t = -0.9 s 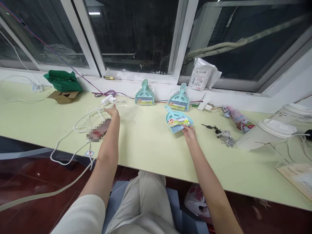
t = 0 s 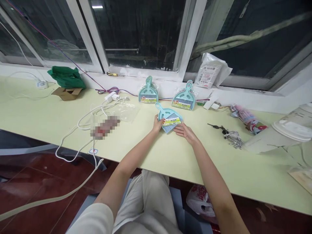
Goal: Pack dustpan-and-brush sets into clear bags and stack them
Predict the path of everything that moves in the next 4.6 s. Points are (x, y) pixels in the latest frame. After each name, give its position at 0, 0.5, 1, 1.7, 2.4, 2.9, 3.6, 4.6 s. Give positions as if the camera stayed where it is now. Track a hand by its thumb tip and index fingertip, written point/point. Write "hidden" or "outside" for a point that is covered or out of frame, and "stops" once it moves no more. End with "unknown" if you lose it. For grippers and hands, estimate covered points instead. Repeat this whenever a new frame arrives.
light blue dustpan: (169, 119) (170, 120) (180, 123) (181, 122) (160, 125) (183, 131) (181, 130) (161, 115)
small blue hand brush: (168, 118) (169, 120) (176, 124) (178, 125) (190, 133) (178, 133) (177, 132) (161, 115)
yellow paper label: (172, 122) (205, 118) (216, 124) (216, 124) (216, 124) (216, 124) (216, 124) (191, 126)
left hand: (165, 118)/(161, 115) (161, 115)/(162, 114) (173, 121)/(175, 116) (172, 121)/(175, 116) (151, 119)/(150, 119) (171, 128)/(170, 130) (169, 126)/(171, 126) (157, 116)/(153, 116)
right hand: (180, 123)/(179, 125) (204, 121)/(205, 123) (175, 123)/(178, 120) (181, 120)/(183, 122) (187, 128)/(191, 129) (176, 128)/(177, 127) (173, 128)/(174, 127) (191, 125)/(190, 121)

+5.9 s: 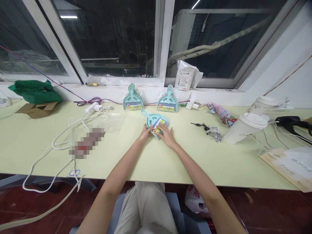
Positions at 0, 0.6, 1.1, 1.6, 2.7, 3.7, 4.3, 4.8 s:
light blue dustpan: (156, 123) (157, 124) (160, 123) (157, 127) (159, 125) (160, 120) stops
small blue hand brush: (154, 122) (155, 123) (158, 122) (155, 126) (157, 123) (159, 119) (162, 118) (162, 119)
yellow paper label: (158, 127) (160, 127) (163, 126) (161, 129) (162, 126) (164, 124) stops
clear plastic bag: (110, 123) (110, 123) (111, 122) (131, 123) (140, 121) (156, 119) (162, 119) (162, 120)
left hand: (155, 125)/(152, 123) (157, 129)/(152, 122) (127, 123)/(125, 117) (136, 128)/(138, 122) (145, 123)/(147, 122) (156, 124)/(156, 121) (162, 127)/(156, 120) (162, 128)/(155, 120)
right hand: (158, 132)/(156, 126) (160, 130)/(162, 127) (163, 130)/(165, 127) (162, 132)/(164, 128) (162, 130)/(164, 128) (163, 128)/(167, 124) (168, 124)/(170, 123) (167, 124)/(169, 124)

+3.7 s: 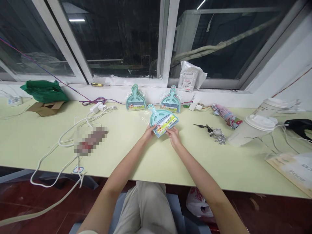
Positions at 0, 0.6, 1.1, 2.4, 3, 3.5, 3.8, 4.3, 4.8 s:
light blue dustpan: (162, 120) (166, 120) (165, 121) (158, 122) (157, 126) (157, 127) (158, 127) (163, 125) (149, 114)
small blue hand brush: (161, 119) (165, 118) (164, 119) (156, 121) (157, 124) (157, 125) (158, 125) (163, 123) (149, 113)
yellow paper label: (166, 124) (169, 125) (167, 125) (159, 124) (159, 126) (159, 128) (159, 129) (164, 127) (149, 118)
clear plastic bag: (158, 119) (164, 120) (164, 121) (157, 124) (157, 127) (157, 128) (158, 128) (163, 125) (149, 115)
left hand: (158, 124)/(158, 121) (164, 128)/(159, 121) (164, 128)/(157, 120) (153, 126)/(152, 122) (151, 126)/(153, 126) (151, 128)/(153, 128) (154, 131)/(156, 130) (158, 127)/(158, 123) (142, 121)/(139, 117)
right hand: (165, 128)/(169, 125) (170, 124)/(172, 124) (169, 125)/(171, 125) (171, 129)/(167, 128) (170, 130)/(168, 129) (168, 131)/(169, 130) (169, 130)/(171, 130) (172, 128)/(174, 122) (157, 121)/(160, 113)

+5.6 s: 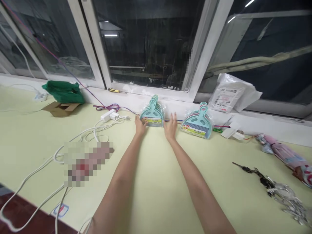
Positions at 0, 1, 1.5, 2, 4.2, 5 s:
light blue dustpan: (198, 124) (193, 135) (163, 149) (164, 145) (187, 155) (193, 167)
small blue hand brush: (198, 123) (193, 135) (163, 147) (163, 144) (185, 153) (188, 172)
yellow paper label: (195, 131) (192, 146) (165, 158) (166, 154) (197, 165) (245, 184)
clear plastic bag: (198, 124) (193, 137) (165, 152) (165, 149) (123, 136) (123, 136)
bagged pink dustpan set: hidden (204, 124) (198, 127) (196, 120) (200, 152) (200, 152)
right hand: (165, 121)/(172, 114) (215, 145)/(212, 144) (200, 141)/(203, 131) (198, 130)/(198, 123) (195, 167)/(198, 165) (193, 167)/(194, 165)

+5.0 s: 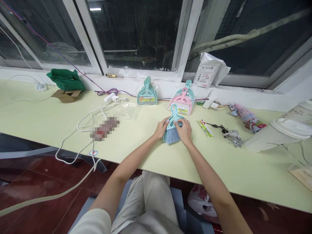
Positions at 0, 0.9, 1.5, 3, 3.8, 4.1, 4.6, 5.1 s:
light blue dustpan: (175, 125) (161, 120) (157, 126) (166, 119) (161, 118) (162, 118) (164, 119) (166, 121)
small blue hand brush: (172, 128) (173, 133) (183, 137) (166, 120) (161, 118) (162, 119) (163, 118) (165, 119)
yellow paper label: (205, 128) (205, 128) (205, 128) (202, 124) (191, 136) (178, 115) (167, 122) (171, 123)
left hand: (170, 121)/(173, 118) (154, 120)/(154, 112) (147, 122)/(147, 123) (163, 120)/(161, 118) (158, 118)/(156, 115) (160, 117)/(158, 115) (163, 124)/(160, 117) (147, 116)/(147, 115)
right hand: (173, 122)/(175, 122) (175, 125)/(177, 126) (181, 131)/(184, 130) (201, 129)/(199, 121) (188, 138)/(187, 135) (178, 117)/(177, 114) (166, 123)/(170, 116) (170, 123)/(174, 121)

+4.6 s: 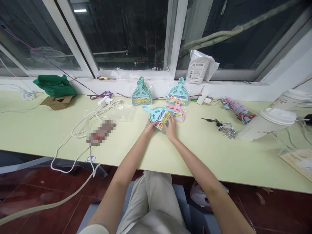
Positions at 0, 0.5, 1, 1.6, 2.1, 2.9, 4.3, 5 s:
light blue dustpan: (160, 118) (163, 119) (161, 122) (161, 122) (160, 121) (166, 117) (169, 115) (169, 115)
small blue hand brush: (159, 117) (161, 118) (159, 120) (159, 121) (159, 120) (165, 116) (167, 113) (167, 113)
yellow paper label: (163, 121) (167, 121) (164, 124) (165, 124) (165, 123) (171, 119) stops
clear plastic bag: (122, 113) (124, 114) (134, 118) (135, 118) (140, 118) (145, 111) (165, 113) (167, 115)
left hand: (159, 123)/(156, 116) (143, 116)/(143, 115) (140, 123)/(141, 120) (136, 118)/(137, 118) (147, 118)/(149, 118) (145, 115)/(143, 110) (165, 121)/(166, 118) (167, 123)/(166, 118)
right hand: (163, 121)/(165, 114) (166, 121)/(170, 119) (164, 123)/(167, 120) (165, 123)/(167, 119) (164, 124)/(167, 120) (169, 121)/(171, 118) (170, 120)/(173, 118) (170, 119)/(174, 117)

